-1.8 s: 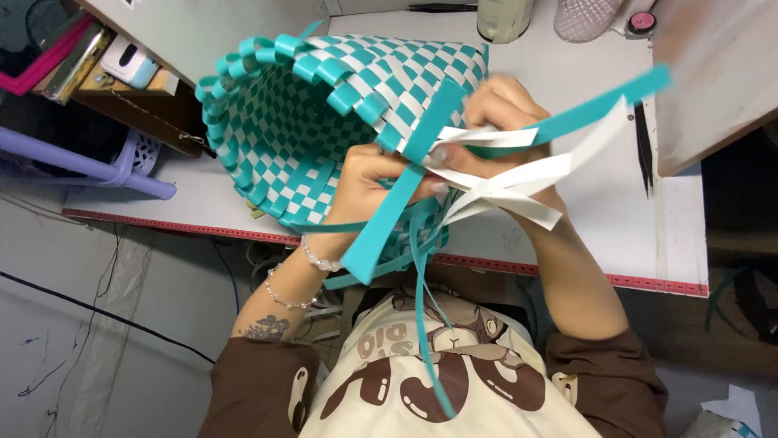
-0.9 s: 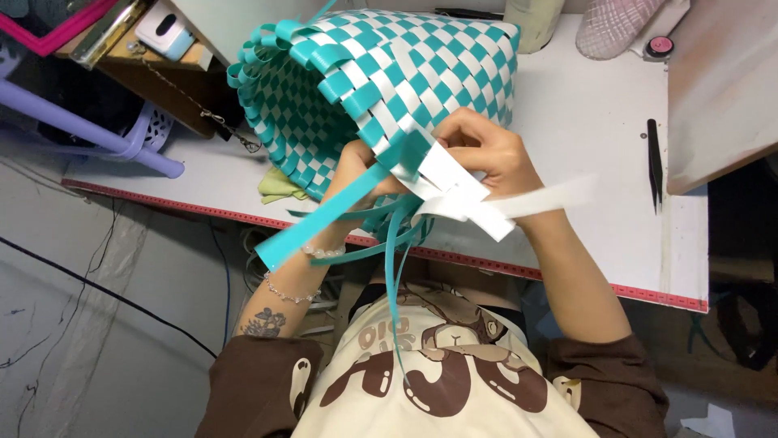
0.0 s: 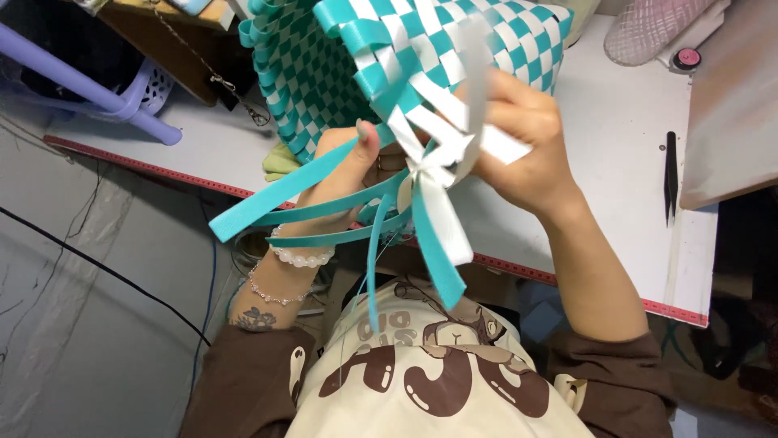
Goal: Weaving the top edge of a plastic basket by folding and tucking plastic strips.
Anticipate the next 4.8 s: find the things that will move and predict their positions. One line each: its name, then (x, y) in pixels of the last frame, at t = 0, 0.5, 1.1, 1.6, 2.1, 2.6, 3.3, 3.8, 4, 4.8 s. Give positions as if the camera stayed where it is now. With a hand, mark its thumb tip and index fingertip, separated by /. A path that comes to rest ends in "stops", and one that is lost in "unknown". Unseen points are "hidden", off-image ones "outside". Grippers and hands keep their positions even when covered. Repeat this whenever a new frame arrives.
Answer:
teal and white woven plastic basket: (395, 83) (391, 75) (398, 73) (407, 67) (417, 71) (400, 75) (401, 82) (399, 74) (400, 73) (404, 87)
left hand: (371, 123)/(351, 170) (397, 151)/(383, 97) (394, 157)/(384, 104) (386, 175)/(372, 145) (408, 180)/(415, 172) (397, 156)/(382, 149) (408, 151)/(407, 138) (375, 132)/(375, 133) (368, 126)/(370, 125) (419, 195)/(419, 160)
right hand: (448, 138)/(447, 126) (440, 96)/(453, 125) (453, 107)/(440, 114) (433, 143)/(433, 153) (483, 145)/(433, 150) (444, 150)/(457, 161) (474, 133)/(479, 138) (474, 103)/(462, 102) (481, 73)/(475, 84) (441, 105)/(452, 111)

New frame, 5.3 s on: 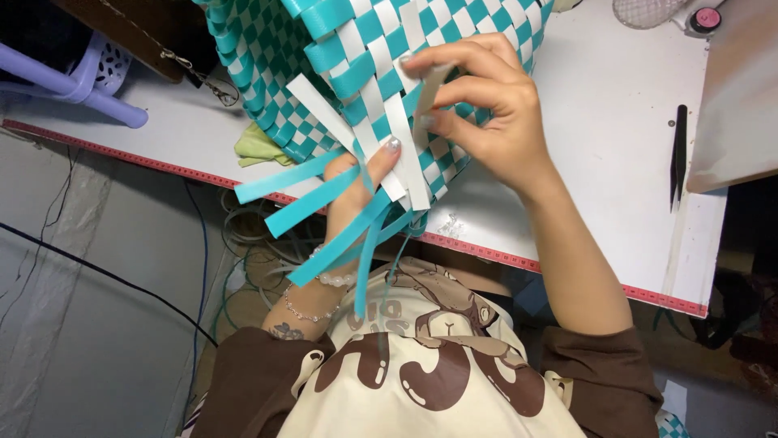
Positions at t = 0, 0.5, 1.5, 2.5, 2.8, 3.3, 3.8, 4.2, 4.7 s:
teal and white woven plastic basket: (371, 75) (374, 80) (378, 92) (384, 98) (379, 102) stops
left hand: (396, 145)/(407, 143) (391, 147)/(397, 150) (399, 165)/(400, 163) (403, 177)/(402, 176) (410, 184)/(410, 187) (408, 186)/(408, 195) (410, 188)/(408, 197) (411, 197)/(411, 196) (414, 201)/(417, 192)
right hand: (414, 115)/(419, 117) (446, 164)/(438, 172) (443, 150)/(466, 110) (466, 208)/(429, 215) (410, 211)/(432, 188) (409, 202)/(429, 180) (421, 198)/(431, 179) (423, 227)/(414, 209) (439, 173)/(443, 157)

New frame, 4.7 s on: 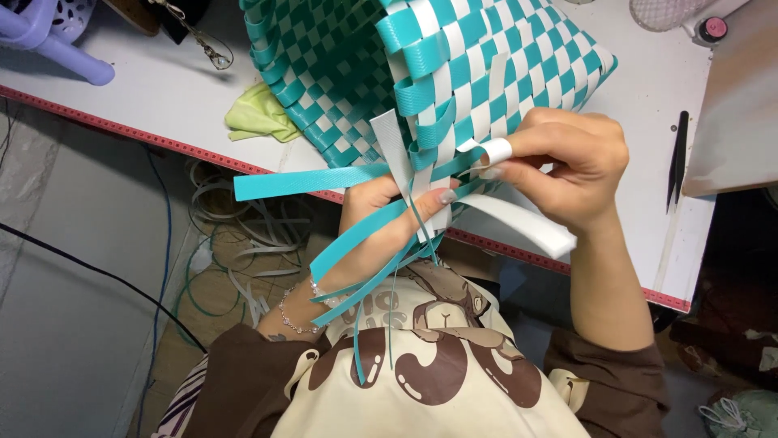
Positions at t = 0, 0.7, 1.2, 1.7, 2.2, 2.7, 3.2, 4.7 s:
teal and white woven plastic basket: (419, 88) (417, 86) (417, 85) (415, 83) (419, 84) (421, 88) (422, 85) (438, 83)
left hand: (448, 194)/(446, 184) (450, 180)/(439, 174) (448, 197)/(443, 192) (457, 192)/(449, 167) (455, 176)/(449, 151) (442, 169)/(442, 138) (444, 175)/(439, 139) (438, 220)/(447, 121)
right hand: (485, 167)/(490, 151) (480, 173)/(471, 174) (469, 161)/(469, 188) (471, 140)/(471, 165) (472, 138)/(476, 162) (469, 147)/(474, 154) (473, 194)/(487, 162) (474, 164)/(508, 188)

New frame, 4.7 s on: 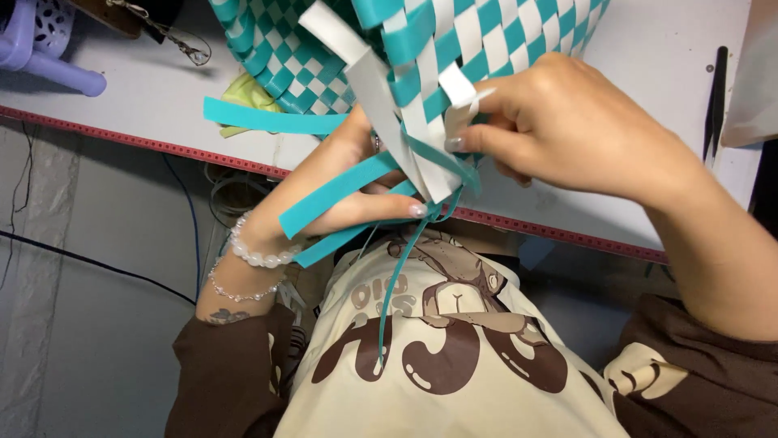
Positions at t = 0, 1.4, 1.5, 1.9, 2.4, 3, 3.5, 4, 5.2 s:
teal and white woven plastic basket: (407, 55) (366, 63) (369, 63) (368, 58) (368, 50) (370, 43) (376, 45) (375, 41) (402, 51)
left hand: (423, 207)/(422, 96) (457, 107)/(447, 77) (455, 111)/(461, 93) (443, 99)/(441, 72) (429, 99)/(427, 80) (428, 106)/(431, 92) (435, 128)/(423, 95) (413, 125)/(402, 90) (412, 181)/(431, 158)
right hand: (459, 141)/(499, 164) (488, 34)/(564, 88) (490, 36)/(560, 85) (498, 34)/(548, 90) (525, 16)/(539, 101) (521, 31)/(570, 46) (505, 46)/(508, 49) (506, 20)/outside (458, 159)/(462, 177)

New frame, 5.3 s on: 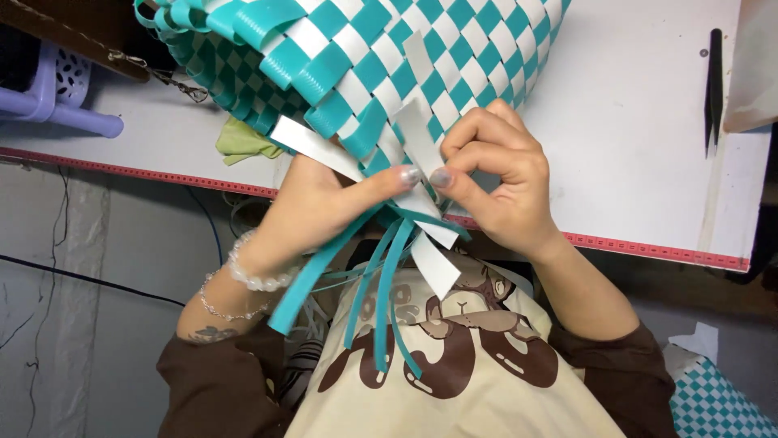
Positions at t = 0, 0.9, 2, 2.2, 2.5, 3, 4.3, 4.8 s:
teal and white woven plastic basket: (371, 73) (369, 85) (381, 95) (374, 100) (370, 102) (373, 102) (370, 95) (378, 91)
left hand: (414, 170)/(403, 98) (399, 180)/(379, 121) (394, 188)/(379, 122) (396, 185)/(389, 143) (401, 185)/(384, 182) (411, 187)/(328, 201) (410, 181)/(336, 196) (413, 184)/(329, 187)
right hand: (435, 168)/(443, 187) (458, 171)/(452, 177) (411, 203)/(428, 202) (419, 196)/(431, 192) (426, 197)/(436, 201) (443, 204)/(439, 198) (444, 193)/(443, 173) (431, 177)/(443, 175)

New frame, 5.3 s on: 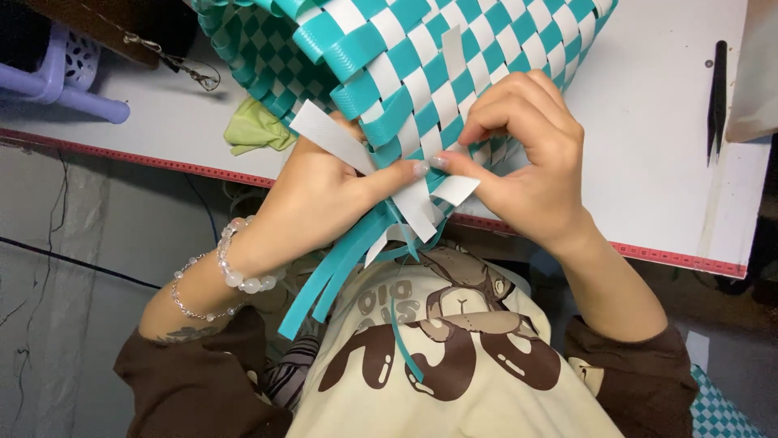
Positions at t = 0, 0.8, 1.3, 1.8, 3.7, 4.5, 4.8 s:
teal and white woven plastic basket: (401, 75) (390, 72) (395, 75) (395, 73) (423, 76) (428, 82) (422, 90)
left hand: (420, 164)/(336, 176) (424, 148)/(418, 140) (432, 172)/(413, 127) (452, 154)/(422, 105) (532, 126)/(571, 107) (619, 43)/(630, 3) (615, 22)/(612, 13)
right hand: (428, 142)/(470, 141) (454, 206)/(463, 221) (444, 192)/(466, 209) (426, 192)/(458, 169) (656, 131)/(669, 64) (658, 141)/(739, 92) (684, 127)/(738, 88)

